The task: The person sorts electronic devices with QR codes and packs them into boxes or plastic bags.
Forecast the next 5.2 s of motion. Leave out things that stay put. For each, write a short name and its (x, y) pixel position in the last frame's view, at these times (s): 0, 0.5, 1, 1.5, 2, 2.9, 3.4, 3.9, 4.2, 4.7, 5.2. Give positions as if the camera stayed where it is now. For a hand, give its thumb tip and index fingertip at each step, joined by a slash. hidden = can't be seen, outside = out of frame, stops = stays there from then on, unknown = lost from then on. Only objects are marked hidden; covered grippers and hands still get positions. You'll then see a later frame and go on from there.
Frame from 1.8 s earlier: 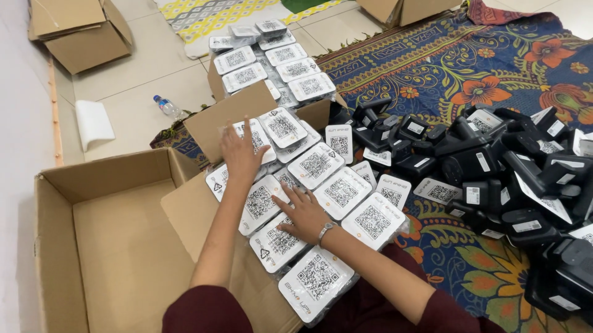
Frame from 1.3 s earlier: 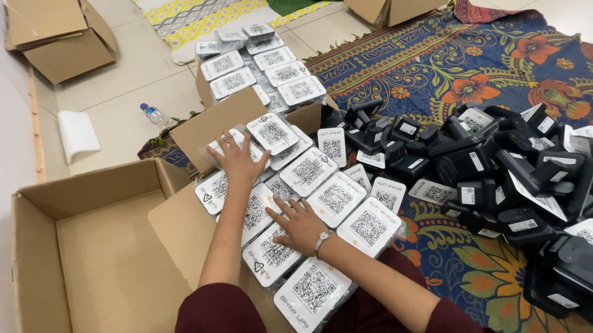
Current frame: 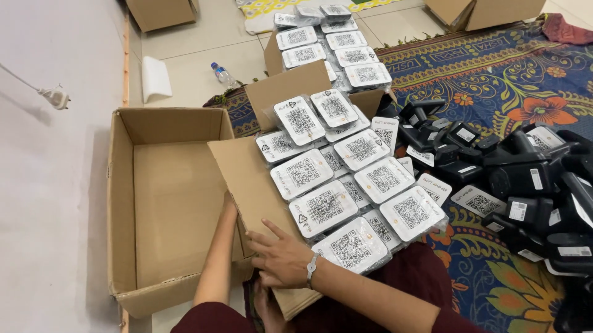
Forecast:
empty cardboard box: (176, 205) (171, 193) (192, 144) (391, 120) outside outside stops
cardboard box full of QR devices: (338, 185) (338, 185) (338, 185) (338, 185) (338, 185) (338, 185) (338, 185) (338, 185) (316, 164) (315, 159) (316, 164)
left hand: (245, 183)/(248, 185) (219, 154)/(213, 154) (203, 119)/(180, 101) (475, 167)/(461, 132) outside (513, 228)/(524, 213) (373, 157)/(371, 147) (369, 141)/(366, 124) (376, 136)/(358, 137) (359, 111)/(335, 111) (349, 115)/(334, 107)
right hand: (263, 277)/(256, 263) (293, 248)/(297, 243) (294, 259)/(285, 226) (427, 259)/(414, 230) outside (588, 309)/(580, 300) (407, 233)/(423, 216) (378, 209)/(426, 197) (387, 215)/(422, 198) (388, 215)/(418, 198) (390, 219)/(418, 202)

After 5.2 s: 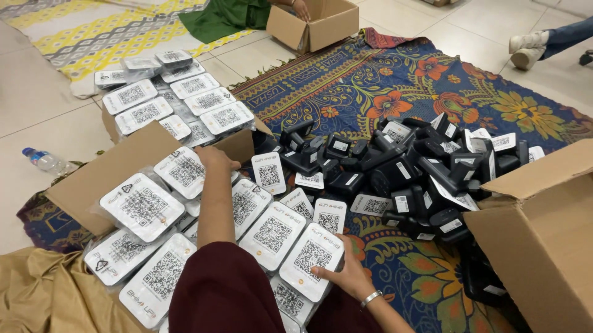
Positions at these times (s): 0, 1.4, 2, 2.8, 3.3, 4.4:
cardboard box full of QR devices: (213, 240) (188, 292) (215, 270) (175, 289) (168, 290) (160, 284)
left hand: (236, 165)/(217, 160) (319, 298)/(301, 265) (312, 287)/(306, 265) (290, 303)/(288, 279) (300, 306)/(287, 276) (218, 206)/(201, 210)
right hand: (314, 271)/(335, 235) (291, 273)/(305, 232) (294, 267)/(304, 236) (293, 299)/(289, 247) (293, 288)/(277, 240) (300, 270)/(293, 240)

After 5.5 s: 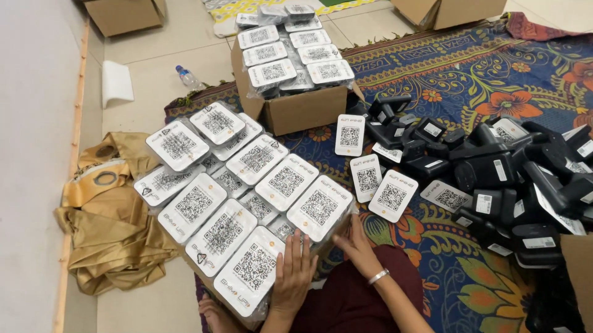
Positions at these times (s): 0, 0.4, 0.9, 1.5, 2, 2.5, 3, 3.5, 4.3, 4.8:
empty cardboard box: (580, 277) (580, 277) (580, 277) (580, 277) (580, 277) (580, 277) outside outside (302, 198) (303, 209)
cardboard box full of QR devices: (243, 203) (228, 167) (212, 110) (203, 63) (194, 72) stops
left hand: (313, 255)/(302, 235) (292, 233)/(279, 214) (256, 193)/(250, 170) (221, 128)/(216, 99) (241, 121)/(227, 104) (471, 189)/(469, 165) outside (567, 306)/(572, 302) (354, 210)/(337, 215) (359, 186)/(352, 194)
right hand: (336, 233)/(355, 206) (317, 238)/(336, 197) (281, 210)/(296, 164) (263, 200)/(254, 162) (301, 188)/(300, 153) (459, 241)/(481, 201) outside outside (375, 177)/(371, 159) (347, 239)/(362, 192)

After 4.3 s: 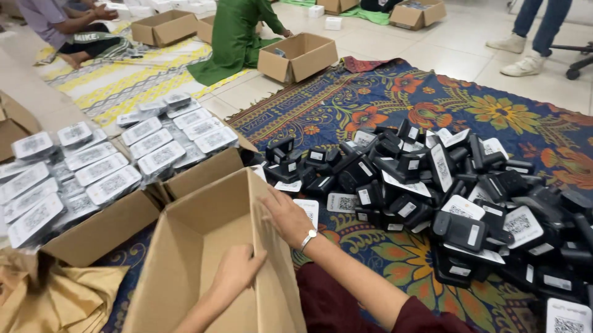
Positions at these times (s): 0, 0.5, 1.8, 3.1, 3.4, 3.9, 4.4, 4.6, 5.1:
empty cardboard box: (218, 264) (212, 275) (346, 237) stops
clear plastic bag: hidden hidden hidden hidden outside (469, 298) (471, 322) outside (474, 317)
left hand: (265, 254)/(254, 265) (265, 231)/(263, 241) (304, 233)/(300, 231) outside outside/(545, 320) (439, 282)/(438, 287) (426, 265)/(429, 275) (436, 275)/(441, 289) (429, 262)/(428, 260)
right hand: (267, 220)/(259, 206) (265, 282)/(270, 235) (344, 262)/(346, 246) outside outside (493, 314)/(496, 309) (483, 330)/(475, 320) outside/(485, 332) outside

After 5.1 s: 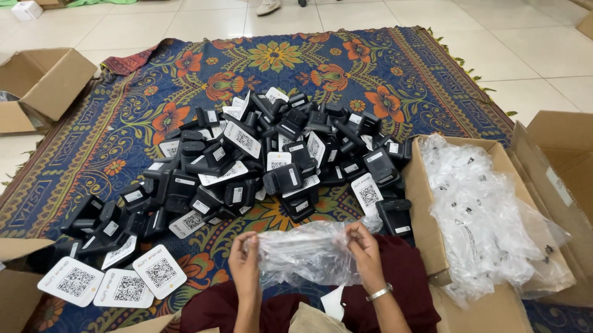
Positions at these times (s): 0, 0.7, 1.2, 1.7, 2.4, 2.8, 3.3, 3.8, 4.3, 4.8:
clear plastic bag: (304, 254) (303, 226) (317, 233) (316, 254) (292, 248) (292, 244) (350, 229) (356, 242) (277, 251) (265, 265)
black device with white QR face: (396, 218) (396, 218) (396, 218) (396, 218) (396, 218) (396, 218) (392, 216) (384, 218) (311, 253) (322, 245)
left hand: (258, 239)/(259, 236) (266, 235)/(255, 215) (267, 242)/(266, 216) (262, 252)/(274, 218) (238, 214)/(239, 219) (316, 244)/(298, 223) (353, 237)/(356, 230) (339, 239)/(342, 230) (259, 263)/(260, 241) (240, 270)/(246, 252)
right hand: (347, 240)/(342, 233) (360, 237)/(334, 229) (374, 230)/(354, 236) (361, 278)/(328, 223) (327, 280)/(327, 217) (313, 272)/(326, 219) (385, 227)/(392, 221) (372, 236)/(394, 223) (313, 277)/(326, 248) (327, 250)/(333, 246)

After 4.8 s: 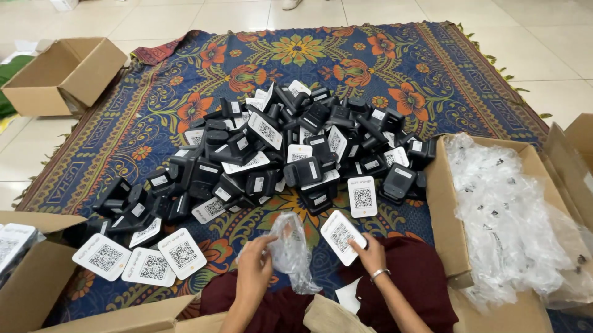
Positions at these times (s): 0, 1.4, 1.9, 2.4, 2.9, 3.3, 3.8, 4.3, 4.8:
clear plastic bag: (292, 250) (292, 246) (297, 241) (306, 254) (300, 275) (305, 264) (304, 268) (307, 269) (316, 277)
black device with white QR face: (343, 237) (324, 252) (313, 242) (305, 258) (301, 282) (304, 277) (305, 276) (309, 273) (319, 275)
left hand: (268, 252)/(274, 236) (310, 262)/(317, 230) (337, 271)/(347, 236) (311, 271)/(311, 237) (284, 255)/(296, 246) (279, 230)/(279, 226) (292, 245)/(286, 232) (301, 240)/(302, 232) (328, 267)/(321, 253)
right hand: (348, 241)/(355, 238) (348, 245)/(345, 238) (346, 255)/(346, 237) (317, 247)/(318, 244) (321, 250)/(308, 255) (344, 242)/(343, 236) (324, 254)/(322, 242) (313, 238)/(312, 235) (329, 250)/(328, 247)

